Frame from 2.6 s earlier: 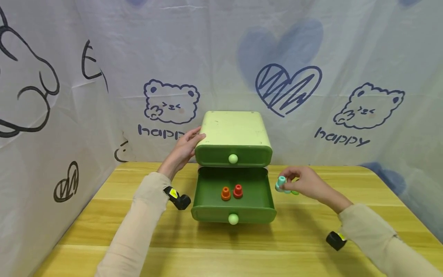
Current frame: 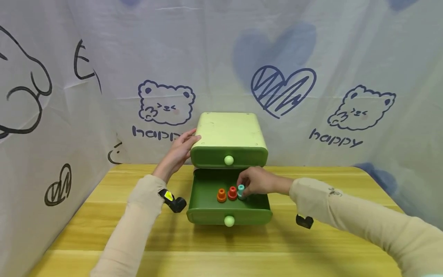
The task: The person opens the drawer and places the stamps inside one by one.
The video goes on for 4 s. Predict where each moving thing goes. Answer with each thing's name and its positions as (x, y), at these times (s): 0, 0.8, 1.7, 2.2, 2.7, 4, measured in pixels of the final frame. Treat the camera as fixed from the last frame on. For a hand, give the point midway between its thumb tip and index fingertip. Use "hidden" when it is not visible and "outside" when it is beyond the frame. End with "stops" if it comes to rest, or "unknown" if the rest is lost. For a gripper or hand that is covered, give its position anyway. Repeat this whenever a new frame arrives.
green middle drawer: (229, 206) (229, 206) (229, 206) (229, 206) (229, 207) (229, 184)
right hand: (238, 190) (237, 184) (238, 212) (230, 221) (225, 221) (223, 193)

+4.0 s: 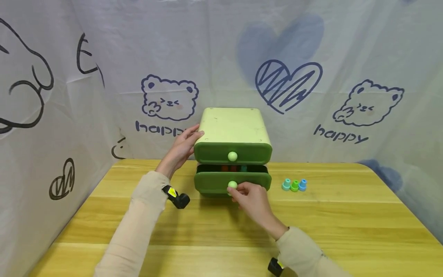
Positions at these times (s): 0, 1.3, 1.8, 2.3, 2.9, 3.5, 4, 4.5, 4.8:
green middle drawer: (233, 180) (233, 171) stops
green bottom drawer: (225, 195) (225, 195) (225, 195) (225, 195) (232, 189) (231, 191) (232, 194) (232, 197) (232, 199)
right hand: (227, 189) (230, 176) (230, 176) (233, 190) (229, 191) (229, 194) (228, 197) (228, 201) (229, 205)

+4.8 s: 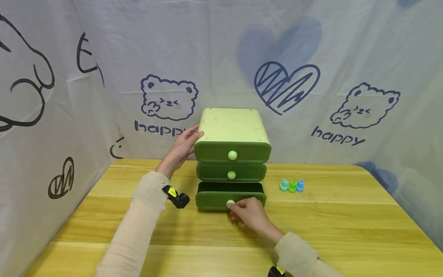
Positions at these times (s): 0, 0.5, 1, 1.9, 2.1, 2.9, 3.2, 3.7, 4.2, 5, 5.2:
green bottom drawer: (230, 199) (230, 202) (231, 208) (231, 214) stops
right hand: (227, 205) (227, 212) (227, 223) (228, 235) (230, 241) (270, 197) (286, 179) (295, 177) stops

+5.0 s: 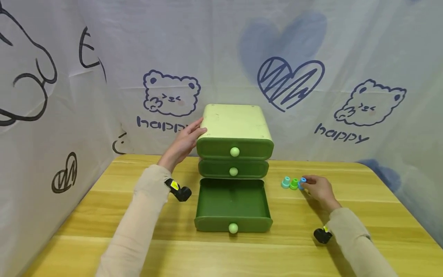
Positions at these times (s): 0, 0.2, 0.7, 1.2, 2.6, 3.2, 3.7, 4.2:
blue stamp: (302, 183) (304, 182) (304, 177) (281, 180) (230, 201) (225, 202) stops
right hand: (297, 178) (299, 177) (299, 171) (275, 175) (228, 197) (223, 198) (221, 198) (226, 195)

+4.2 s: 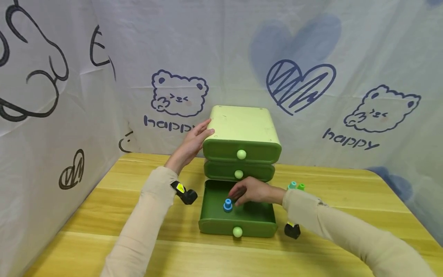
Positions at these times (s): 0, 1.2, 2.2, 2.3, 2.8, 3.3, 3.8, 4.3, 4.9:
green stamp: (301, 188) (301, 188) (301, 189) (301, 190) (301, 190) (302, 187) (292, 185) (281, 189) (269, 193)
right hand: (231, 198) (288, 174) (293, 185) (293, 186) (293, 187) (293, 184) (283, 183) (273, 187) (262, 189)

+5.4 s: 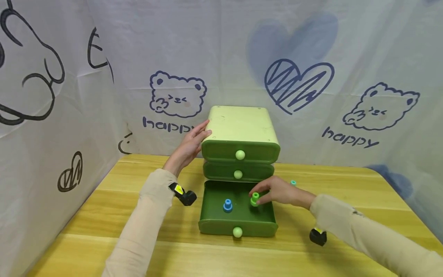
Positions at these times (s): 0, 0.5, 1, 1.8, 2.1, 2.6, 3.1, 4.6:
green stamp: (255, 199) (248, 204) (243, 206) stops
right hand: (250, 196) (244, 201) (240, 203) (239, 196) (248, 188) (278, 176) (291, 178) (284, 183)

